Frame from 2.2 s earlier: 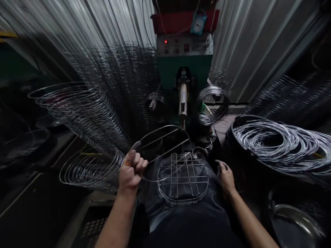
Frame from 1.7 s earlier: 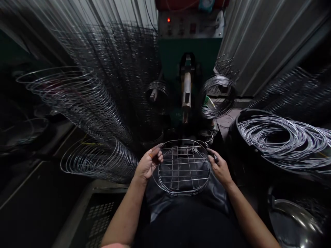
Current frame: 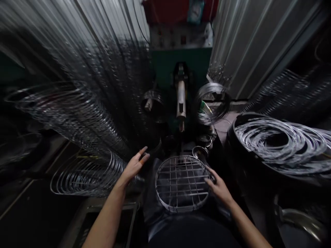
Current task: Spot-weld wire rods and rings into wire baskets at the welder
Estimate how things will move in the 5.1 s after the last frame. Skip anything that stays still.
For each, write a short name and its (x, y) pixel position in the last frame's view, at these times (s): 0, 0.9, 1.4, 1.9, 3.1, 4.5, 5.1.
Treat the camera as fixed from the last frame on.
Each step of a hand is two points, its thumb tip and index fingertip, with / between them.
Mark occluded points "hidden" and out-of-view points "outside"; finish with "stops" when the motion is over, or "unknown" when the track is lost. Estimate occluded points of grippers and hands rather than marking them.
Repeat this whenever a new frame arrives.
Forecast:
round wire basket: (182, 184) (184, 166) (184, 166) (184, 166) (164, 187) (170, 169) (177, 148)
plain wire ring: hidden hidden (151, 115) (170, 156) (165, 189) hidden hidden
small metal tool: (212, 178) hidden hidden hidden (198, 198) (209, 213) (223, 180)
left hand: (148, 153)/(147, 146) (161, 91)/(156, 89) (157, 94)/(155, 95) (176, 142)/(178, 136) (169, 169)/(174, 162) unknown

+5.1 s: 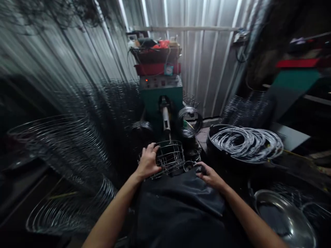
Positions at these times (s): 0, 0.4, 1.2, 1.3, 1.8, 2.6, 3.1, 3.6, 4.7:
round wire basket: (167, 158) (168, 161) (168, 159) (168, 158) (167, 157) (165, 150) (165, 149) (162, 150) (171, 162)
small metal tool: (202, 170) (175, 159) (173, 157) (173, 156) (172, 152) (175, 143) (197, 164) (199, 163) (175, 161)
left hand: (165, 166)/(160, 146) (168, 168)/(168, 149) (166, 163)/(165, 147) (166, 162)/(165, 146) (166, 157)/(164, 142) (165, 149)/(162, 137) (165, 148)/(162, 136) (159, 156)/(149, 145) (168, 167)/(165, 151)
right hand: (197, 174)/(193, 167) (174, 161)/(172, 162) (173, 160)/(171, 160) (173, 158)/(171, 158) (171, 153)/(169, 153) (173, 142)/(173, 142) (195, 163)/(196, 161) (196, 163)/(196, 163) (177, 166)/(171, 162)

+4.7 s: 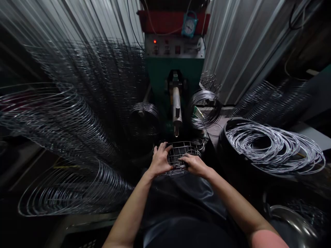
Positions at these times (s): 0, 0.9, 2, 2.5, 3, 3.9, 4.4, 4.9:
round wire basket: (177, 158) (176, 149) (173, 139) (173, 138) (175, 143) (178, 154) (177, 149) (175, 143)
small metal tool: (183, 161) (180, 149) hidden (209, 166) (198, 170) (182, 157) (181, 147) (182, 141)
left hand: (174, 166)/(172, 146) (173, 154)/(171, 136) (172, 143)/(167, 127) (169, 146)/(162, 126) unknown
right hand: (184, 166)/(177, 160) (182, 151)/(177, 150) unknown

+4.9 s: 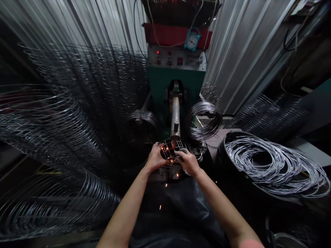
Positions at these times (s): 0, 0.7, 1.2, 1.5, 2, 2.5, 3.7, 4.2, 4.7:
round wire basket: (171, 156) (171, 149) (169, 149) (169, 161) (167, 173) (170, 170) (169, 155) (169, 152) (168, 151)
small metal tool: (179, 154) (202, 187) (204, 198) (196, 188) (174, 175) (175, 173) (193, 177) (207, 185) (205, 196)
right hand: (177, 158)/(175, 154) (199, 181)/(200, 179) (200, 196)/(200, 194) (192, 192)/(189, 189) (171, 177)/(166, 175) (176, 176)/(170, 173) (192, 178)/(190, 173) (205, 182)/(205, 180) (200, 193)/(199, 192)

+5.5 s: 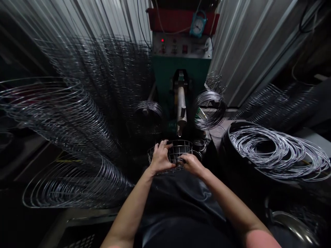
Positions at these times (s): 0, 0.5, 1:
round wire basket: (174, 157) (176, 153) (176, 150)
small metal tool: (181, 160) (181, 157) (181, 149)
left hand: (174, 164)/(172, 145) (176, 158)/(174, 140) (176, 152)/(175, 135)
right hand: (179, 162)/(175, 160) (183, 159)/(178, 156) (181, 151)/(178, 149)

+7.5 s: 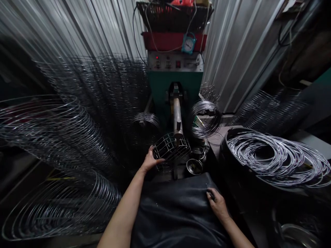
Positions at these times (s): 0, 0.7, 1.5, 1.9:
round wire basket: (171, 149) (175, 172) (176, 167) (176, 165)
small metal tool: (211, 194) (193, 189) (183, 170) (181, 167)
left hand: (164, 159)/(156, 146) (169, 182)/(165, 160) (175, 173)/(172, 153) (175, 170)/(172, 151)
right hand: (208, 193)/(206, 190) (191, 195)/(185, 194) (185, 175)/(177, 169) (183, 170)/(177, 168)

